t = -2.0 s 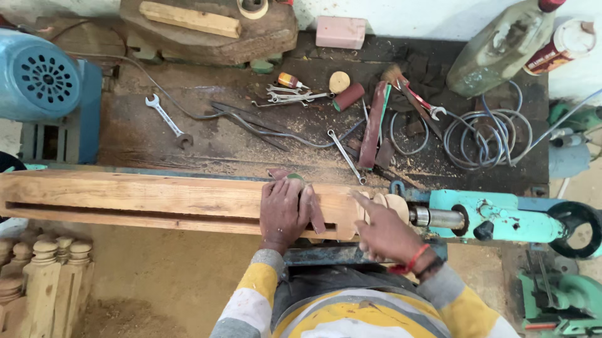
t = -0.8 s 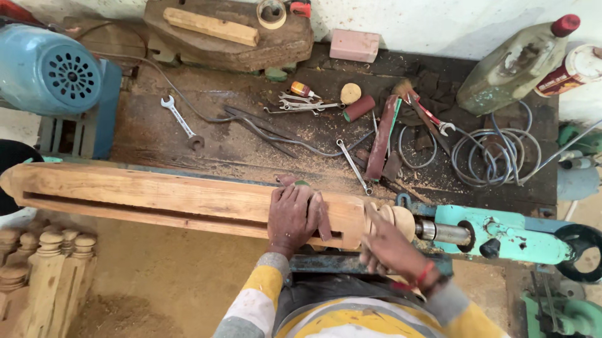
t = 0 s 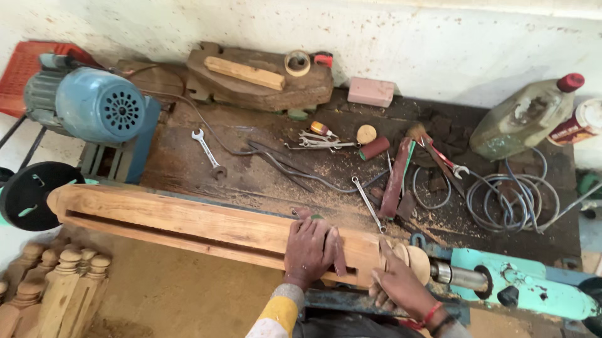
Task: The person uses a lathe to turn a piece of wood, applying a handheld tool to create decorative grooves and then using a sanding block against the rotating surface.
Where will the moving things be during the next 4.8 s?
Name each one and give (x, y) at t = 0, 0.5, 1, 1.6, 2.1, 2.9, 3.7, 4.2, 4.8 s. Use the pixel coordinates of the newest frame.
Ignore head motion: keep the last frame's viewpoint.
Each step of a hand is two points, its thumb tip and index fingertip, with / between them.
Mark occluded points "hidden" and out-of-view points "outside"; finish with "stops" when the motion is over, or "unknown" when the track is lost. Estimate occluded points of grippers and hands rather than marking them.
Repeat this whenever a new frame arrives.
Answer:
long slotted wooden post with turned end: (230, 233) (232, 235) (224, 232) (227, 236) (231, 231) (234, 232) (233, 240) (239, 243) (255, 238)
small reddish sandpaper strip: (339, 256) (338, 259) (336, 255) (339, 258) (336, 253) (337, 254) (336, 252) (353, 237) (460, 268)
left hand: (335, 234)/(331, 231) (334, 237)/(328, 235) (332, 233)/(326, 231) (335, 236)/(330, 234) (334, 234)/(328, 230) (332, 232)/(326, 230) (330, 227)/(323, 229) (343, 215)/(339, 218) (398, 292)/(395, 238)
right hand: (371, 270)/(385, 240) (374, 262)/(380, 238) (412, 236)/(404, 215) (399, 282)/(388, 256) (391, 277)/(392, 237) (407, 282)/(387, 241) (371, 232)/(377, 241) (440, 251)/(436, 246) (461, 263)/(450, 255)

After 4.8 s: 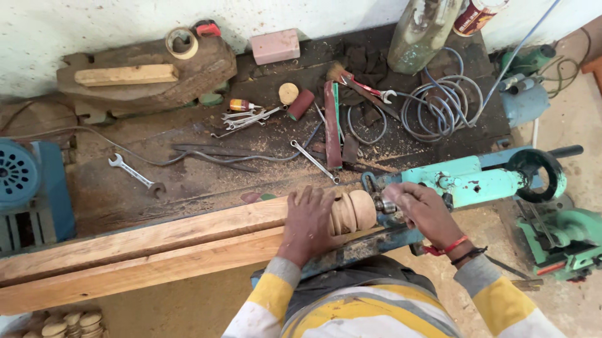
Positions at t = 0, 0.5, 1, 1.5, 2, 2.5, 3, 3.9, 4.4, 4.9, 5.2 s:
long slotted wooden post with turned end: (188, 249) (193, 242) (183, 248) (185, 248) (177, 253) (180, 255) (179, 258) (164, 250) (177, 242) stops
small reddish sandpaper strip: (395, 197) (359, 211) (358, 209) (363, 216) (364, 212) (378, 194) (369, 200) (356, 211) (356, 201) (352, 204) (349, 203)
left hand: (348, 242)/(331, 191) (353, 237)/(336, 200) (356, 235)/(343, 203) (356, 236)/(340, 208) (359, 240)/(339, 203) (346, 198)/(336, 199) (349, 206)/(337, 202) (323, 240)/(316, 186) (329, 240)/(320, 185) stops
right hand: (393, 194)/(385, 188) (353, 192)/(355, 187) (356, 200)/(362, 197) (351, 189)/(357, 190) (363, 189)/(367, 183) (378, 204)/(373, 189) (374, 207)/(372, 191) (349, 218)/(350, 197) (355, 215)/(357, 203) (352, 208)/(353, 195) (347, 208)/(347, 194)

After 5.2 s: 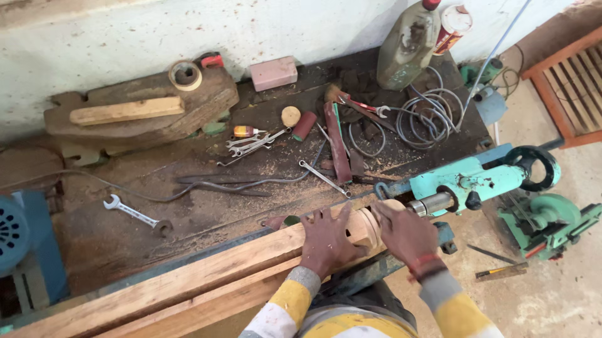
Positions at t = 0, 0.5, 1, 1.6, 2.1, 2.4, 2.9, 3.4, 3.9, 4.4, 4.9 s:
long slotted wooden post with turned end: (212, 284) (201, 288) (199, 286) (201, 289) (203, 282) (201, 286) stops

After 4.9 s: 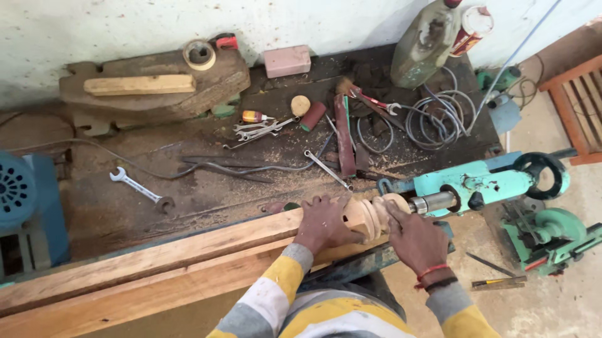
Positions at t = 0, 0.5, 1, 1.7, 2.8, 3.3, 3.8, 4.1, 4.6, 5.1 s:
left hand: (363, 243)/(347, 192) (362, 240)/(347, 195) (364, 242)/(350, 196) (364, 240)/(347, 197) (364, 237)/(349, 203) (364, 236)/(351, 204) (361, 236)/(346, 208) (364, 239)/(350, 208) (358, 234)/(342, 204) (359, 236)/(345, 203)
right hand: (389, 217)/(385, 201) (381, 208)/(382, 196) (388, 219)/(382, 202) (385, 213)/(381, 201) (380, 208)/(378, 196) (384, 215)/(381, 203) (379, 212)/(377, 199) (384, 217)/(380, 206) (380, 213)/(379, 202) (385, 220)/(381, 204)

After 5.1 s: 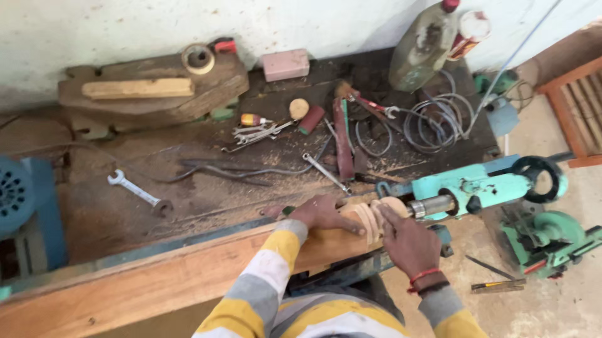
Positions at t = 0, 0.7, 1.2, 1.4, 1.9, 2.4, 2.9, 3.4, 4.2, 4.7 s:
left hand: (357, 234)/(342, 203) (358, 233)/(342, 205) (354, 227)/(340, 208) (356, 230)/(340, 202) (366, 247)/(341, 213) (363, 248)/(337, 206) (362, 241)/(338, 194) (361, 242)/(341, 203) (362, 226)/(337, 196) (355, 227)/(345, 209)
right hand: (382, 218)/(378, 203) (383, 221)/(377, 204) (376, 207)/(375, 199) (378, 212)/(375, 200) (381, 209)/(387, 209) (387, 217)/(383, 203) (378, 209)/(375, 197) (382, 217)/(378, 204) (374, 208)/(370, 197) (375, 213)/(373, 202)

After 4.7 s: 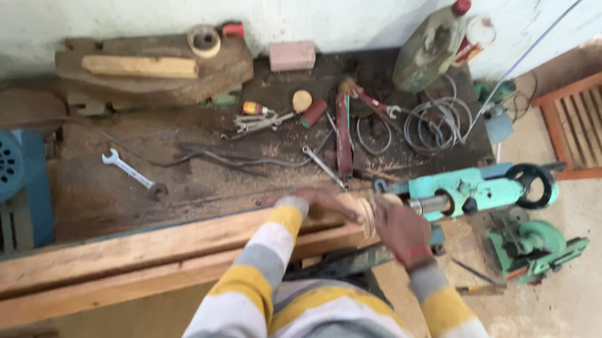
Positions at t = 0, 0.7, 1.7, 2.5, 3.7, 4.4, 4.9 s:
left hand: (358, 222)/(346, 205) (365, 215)/(348, 200) (361, 218)/(352, 206) (357, 228)/(334, 203) (359, 230)/(335, 200) (358, 229)/(333, 203) (354, 239)/(335, 191)
right hand: (377, 211)/(375, 200) (384, 221)/(383, 201) (381, 213)/(378, 199) (378, 215)/(375, 200) (374, 202)/(381, 200) (372, 199)/(377, 200) (377, 213)/(374, 198)

